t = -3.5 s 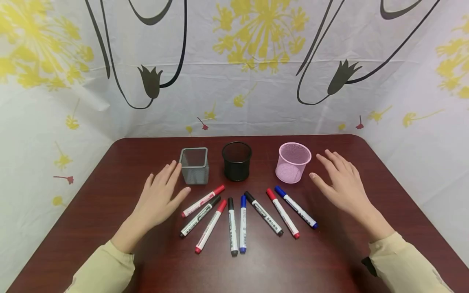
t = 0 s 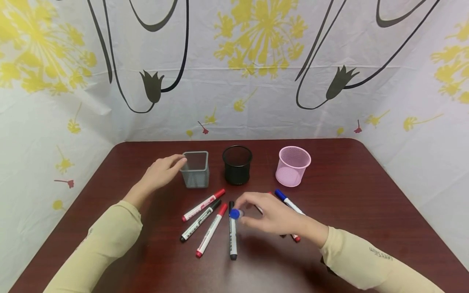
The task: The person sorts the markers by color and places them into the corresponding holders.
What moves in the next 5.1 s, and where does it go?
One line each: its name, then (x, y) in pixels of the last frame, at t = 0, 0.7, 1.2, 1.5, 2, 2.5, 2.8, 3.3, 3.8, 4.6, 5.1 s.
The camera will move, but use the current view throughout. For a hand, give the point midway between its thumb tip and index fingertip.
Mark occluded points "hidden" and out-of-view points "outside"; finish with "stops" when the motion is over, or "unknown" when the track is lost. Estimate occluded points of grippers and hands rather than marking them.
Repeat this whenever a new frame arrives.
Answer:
blue-capped white marker: (236, 214) (242, 178) (238, 169) (233, 162) (221, 150) (209, 135) (205, 132) (201, 126) (197, 128) (194, 141) (194, 166)
right hand: (242, 216) (245, 185) (241, 175) (235, 168) (224, 155) (213, 140) (208, 136) (204, 129) (200, 131) (197, 142) (206, 142)

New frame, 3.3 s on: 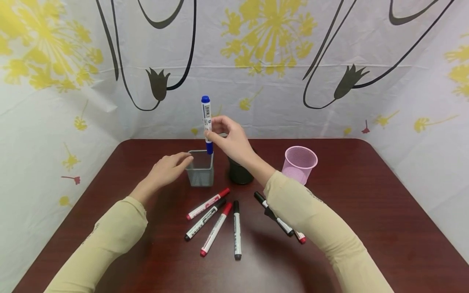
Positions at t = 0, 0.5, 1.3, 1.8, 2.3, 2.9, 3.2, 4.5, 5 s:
blue-capped white marker: (207, 125) (203, 128) (200, 140) (198, 165) stops
right hand: (210, 129) (206, 130) (203, 141) (211, 141) (233, 159) (260, 189) (271, 199) unknown

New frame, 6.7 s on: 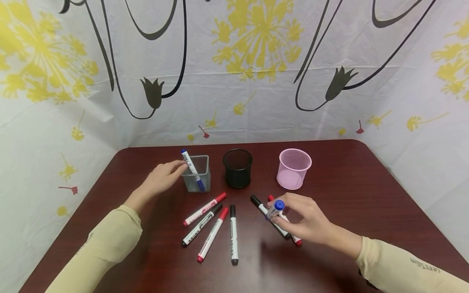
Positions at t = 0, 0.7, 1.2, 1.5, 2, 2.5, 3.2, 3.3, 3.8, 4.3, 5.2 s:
blue-capped white marker: (274, 211) (261, 203) (253, 195) (245, 187) (236, 170) (227, 157) (218, 149) (218, 148) (213, 147) (209, 143) (202, 140)
right hand: (276, 214) (262, 210) (254, 201) (247, 192) (238, 175) (227, 162) (220, 152) (220, 151) (215, 150) (211, 144) (204, 142)

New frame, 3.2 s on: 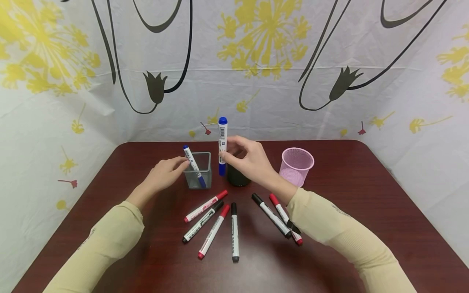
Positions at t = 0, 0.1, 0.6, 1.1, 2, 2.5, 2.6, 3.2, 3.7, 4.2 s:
blue-capped white marker: (223, 146) (222, 146) (217, 145) (213, 140) (205, 137) (202, 138) (201, 138) (197, 139) (196, 143) (200, 165)
right hand: (225, 149) (224, 149) (219, 147) (215, 142) (207, 139) (204, 139) (202, 139) (199, 140) (199, 144) (206, 144)

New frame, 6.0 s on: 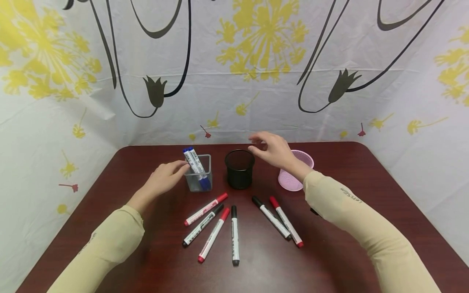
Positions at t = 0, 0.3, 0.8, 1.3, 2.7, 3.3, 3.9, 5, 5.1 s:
left hand: (192, 164) (192, 165) (192, 165) (192, 165) (203, 226) (203, 228) (204, 229) (209, 234) (210, 236)
right hand: (253, 145) (258, 148) (259, 159) (258, 162) (254, 161) stops

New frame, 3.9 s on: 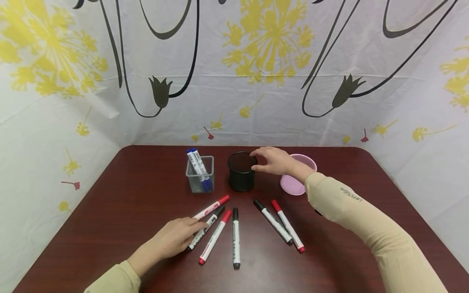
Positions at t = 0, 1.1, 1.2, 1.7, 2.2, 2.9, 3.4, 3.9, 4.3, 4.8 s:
black-capped white marker: (207, 227) (208, 230) (209, 232) (208, 241) (208, 244) (223, 238) (229, 223) (233, 207) (231, 189) (236, 177)
left hand: (206, 230) (211, 235) (212, 237) (215, 243) (216, 247) (228, 241) (236, 225) (241, 208) (239, 191) (244, 176)

